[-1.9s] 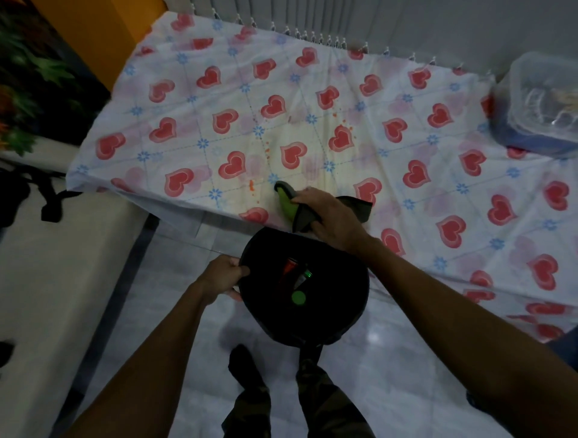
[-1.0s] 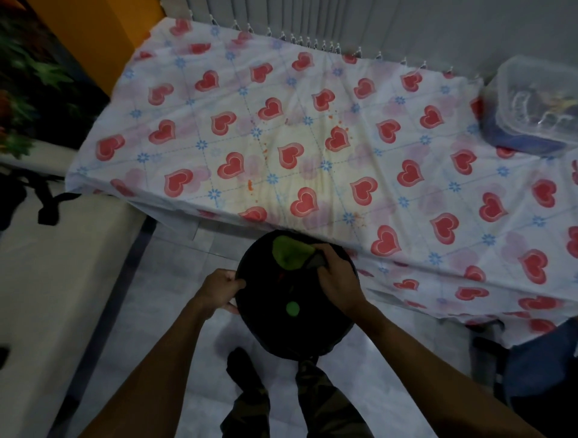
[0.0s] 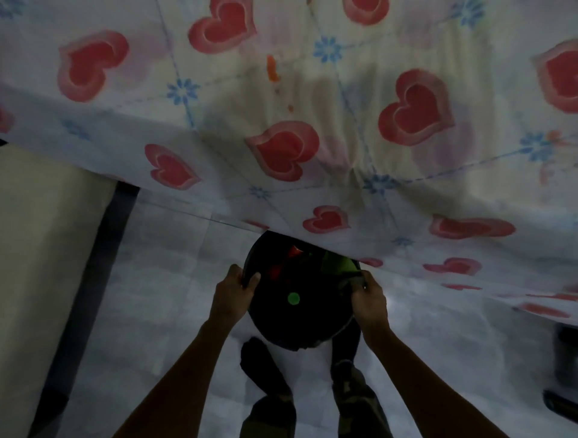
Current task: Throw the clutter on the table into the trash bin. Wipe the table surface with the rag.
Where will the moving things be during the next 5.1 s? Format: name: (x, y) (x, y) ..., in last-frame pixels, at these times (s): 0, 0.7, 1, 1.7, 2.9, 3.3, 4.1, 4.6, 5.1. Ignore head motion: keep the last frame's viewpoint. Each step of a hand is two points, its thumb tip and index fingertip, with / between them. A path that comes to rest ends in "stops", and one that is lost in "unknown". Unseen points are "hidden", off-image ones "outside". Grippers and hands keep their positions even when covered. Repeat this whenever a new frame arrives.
black round trash bin: (303, 289) (298, 279) stops
green rag with dark backing: (340, 268) (329, 268) (322, 270) (329, 335) hidden hidden outside outside outside
left hand: (259, 273)/(244, 284) (273, 273)/(257, 266) (279, 279)/(265, 272) (311, 355)/(316, 256) unknown
right hand: (357, 282)/(347, 275) (343, 284)/(335, 283) (336, 286)/(334, 287) (381, 296)/(362, 308) unknown

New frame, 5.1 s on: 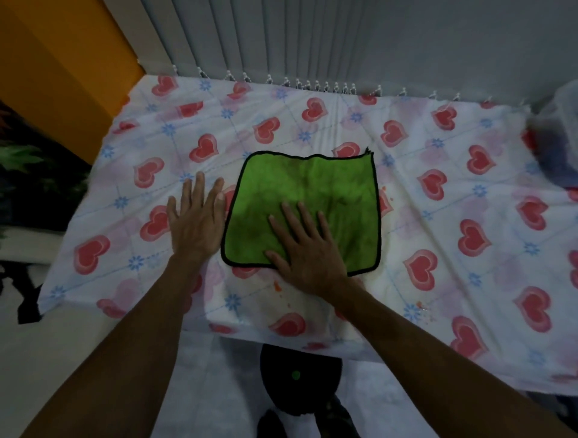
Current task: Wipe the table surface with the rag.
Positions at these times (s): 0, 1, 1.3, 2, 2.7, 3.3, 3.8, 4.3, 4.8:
green rag with dark backing: (305, 211) (394, 286) (415, 275) (454, 252) (400, 170) (323, 174) (421, 115) (369, 183) (515, 244)
left hand: (218, 194)/(214, 177) (232, 202)/(217, 180) (245, 206)/(232, 177) (360, 262)/(335, 220) (367, 265)/(336, 217) (362, 266)/(327, 233) (366, 265)/(335, 218) (355, 269)/(325, 227) (369, 271)/(337, 217)
right hand: (272, 250)/(277, 217) (385, 319)/(386, 289) (393, 297)/(402, 271) (431, 261)/(438, 248) (385, 188)/(381, 169) (282, 211)/(273, 202) (400, 129)/(397, 114) (337, 226)/(333, 209) (502, 282)/(507, 258)

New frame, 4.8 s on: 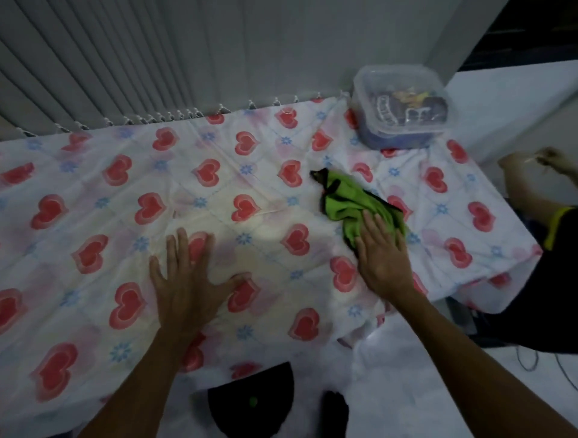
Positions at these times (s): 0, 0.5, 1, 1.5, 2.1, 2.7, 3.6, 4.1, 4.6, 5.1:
green rag with dark backing: (359, 206) (376, 206) (360, 222) (479, 234) (422, 234) (432, 242) (264, 213) (278, 321) (202, 231) (205, 251)
left hand: (246, 274)/(207, 234) (258, 266)/(226, 224) (315, 249)/(287, 226) (323, 253)/(287, 229) (334, 246)/(311, 216) (323, 244)/(294, 223) (194, 234)/(195, 212) (195, 235)/(196, 211) (173, 249)/(170, 230) (150, 265)/(145, 244)
right hand: (359, 240)/(361, 219) (382, 213)/(371, 200) (348, 246)/(346, 225) (467, 255)/(469, 238) (369, 220)/(360, 201) (408, 245)/(406, 229) (238, 257)/(231, 244) (275, 395)/(275, 385) (196, 214)/(191, 194) (187, 280)/(182, 263)

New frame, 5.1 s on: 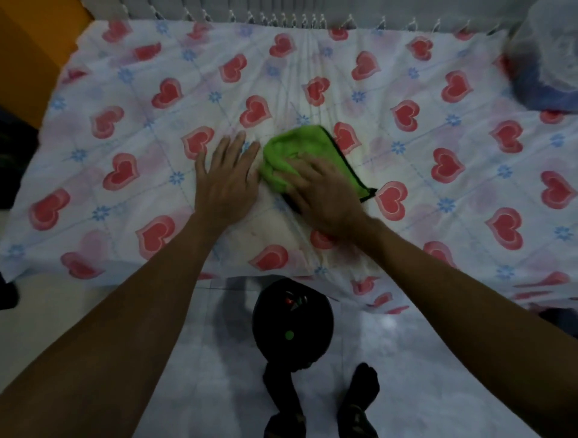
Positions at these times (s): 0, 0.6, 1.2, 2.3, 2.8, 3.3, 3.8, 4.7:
green rag with dark backing: (310, 163) (286, 248) (241, 173) (252, 149) (248, 237) (264, 256) (297, 32) hidden
left hand: (253, 165)/(250, 145) (252, 161)/(248, 133) (203, 178)/(201, 159) (212, 179)/(201, 158) (213, 181)/(202, 159) (219, 176)/(208, 150) unknown
right hand: (288, 188)/(282, 172) (289, 263)/(272, 250) (236, 185)/(223, 165) (251, 163)/(254, 139) (266, 263)/(249, 239) (263, 275)/(257, 238) outside unknown

